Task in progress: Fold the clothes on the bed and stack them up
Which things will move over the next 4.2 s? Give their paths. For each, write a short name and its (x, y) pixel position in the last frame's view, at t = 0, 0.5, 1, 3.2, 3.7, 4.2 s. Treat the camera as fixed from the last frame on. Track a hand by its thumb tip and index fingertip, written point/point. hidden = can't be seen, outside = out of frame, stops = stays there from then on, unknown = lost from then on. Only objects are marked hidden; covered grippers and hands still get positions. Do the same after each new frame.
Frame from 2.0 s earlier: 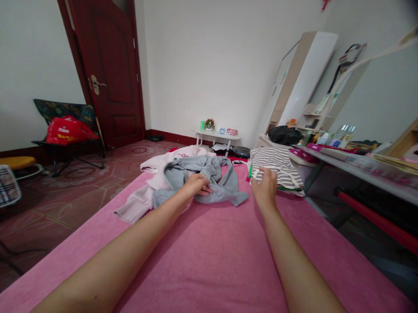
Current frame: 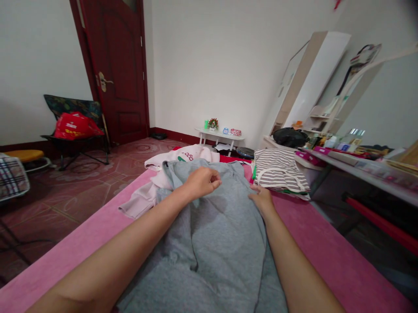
gray long-sleeved shirt: (217, 239) (216, 240) (210, 242) (204, 222) (204, 223) (205, 248)
left hand: (220, 181)/(218, 184) (212, 202)/(212, 195) (210, 205)/(209, 197) (180, 183)/(182, 179) (173, 166)/(171, 165) (160, 229)/(167, 215)
right hand: (248, 192)/(249, 185) (247, 179)/(246, 173) (232, 197)/(233, 190) (247, 184)/(243, 183) (260, 177)/(260, 176) (259, 207)/(253, 201)

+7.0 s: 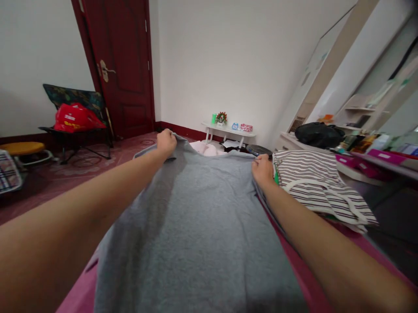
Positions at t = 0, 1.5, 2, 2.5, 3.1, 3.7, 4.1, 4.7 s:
gray long-sleeved shirt: (202, 222) (187, 297) (199, 294) (197, 304) (197, 304) (184, 208) (186, 213) (188, 219)
right hand: (256, 162)/(259, 158) outside unknown

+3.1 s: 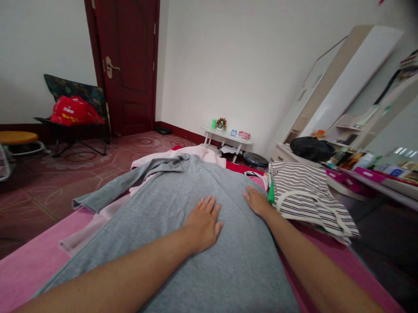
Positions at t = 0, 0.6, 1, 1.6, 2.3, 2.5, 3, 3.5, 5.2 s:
gray long-sleeved shirt: (186, 217) (183, 213) (184, 217) (185, 222) (185, 222) (185, 222) (185, 222) (184, 234) (192, 236)
right hand: (245, 194)/(245, 189) (246, 179)/(248, 179) unknown

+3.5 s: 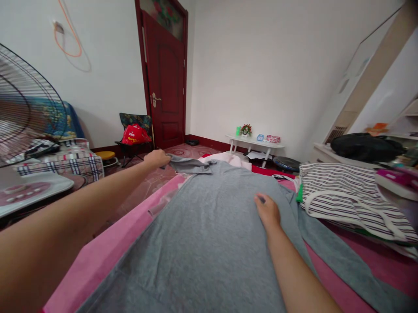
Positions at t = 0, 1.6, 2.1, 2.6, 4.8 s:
gray long-sleeved shirt: (216, 226) (223, 228) (240, 230) (240, 217) (259, 232)
left hand: (173, 160)/(167, 162) (163, 248)/(167, 236) (208, 288)/(215, 276) (249, 241)/(241, 242) (231, 197)/(228, 184)
right hand: (257, 198)/(256, 195) (246, 179)/(242, 181) unknown

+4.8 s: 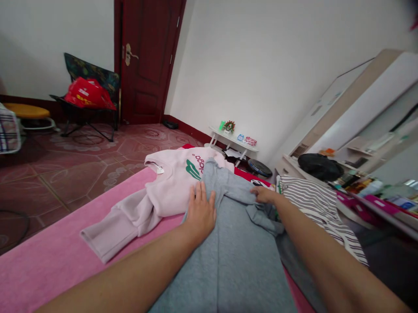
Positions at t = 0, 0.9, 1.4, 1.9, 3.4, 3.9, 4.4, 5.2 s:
gray long-sleeved shirt: (229, 235) (229, 246) (234, 249) hidden (242, 235) (242, 236) (244, 246) (268, 272)
left hand: (217, 209)/(214, 192) (216, 210)/(214, 193) (217, 211)/(218, 195) (217, 198)/(214, 188) (214, 168)/(208, 160) (217, 172)/(218, 163) (209, 179)/(211, 169) (217, 198)/(220, 190)
right hand: (256, 197)/(252, 195) (246, 223)/(247, 209) (310, 200)/(306, 206) unknown

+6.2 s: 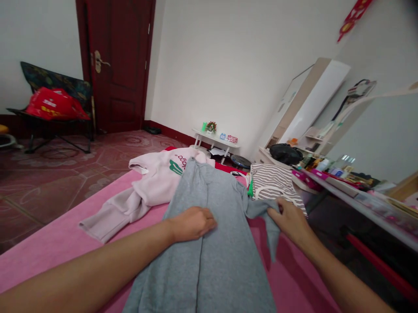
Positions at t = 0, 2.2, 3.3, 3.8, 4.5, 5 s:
gray long-sleeved shirt: (214, 226) (193, 217) (191, 218) (194, 215) (198, 211) (195, 215)
left hand: (215, 230)/(215, 232) (193, 146)/(188, 147) (125, 138)/(124, 133) unknown
right hand: (271, 206)/(276, 210) (189, 256)/(186, 263) (198, 182)/(202, 176) (221, 177)/(215, 175) (220, 178)/(223, 170) (209, 175)/(208, 168)

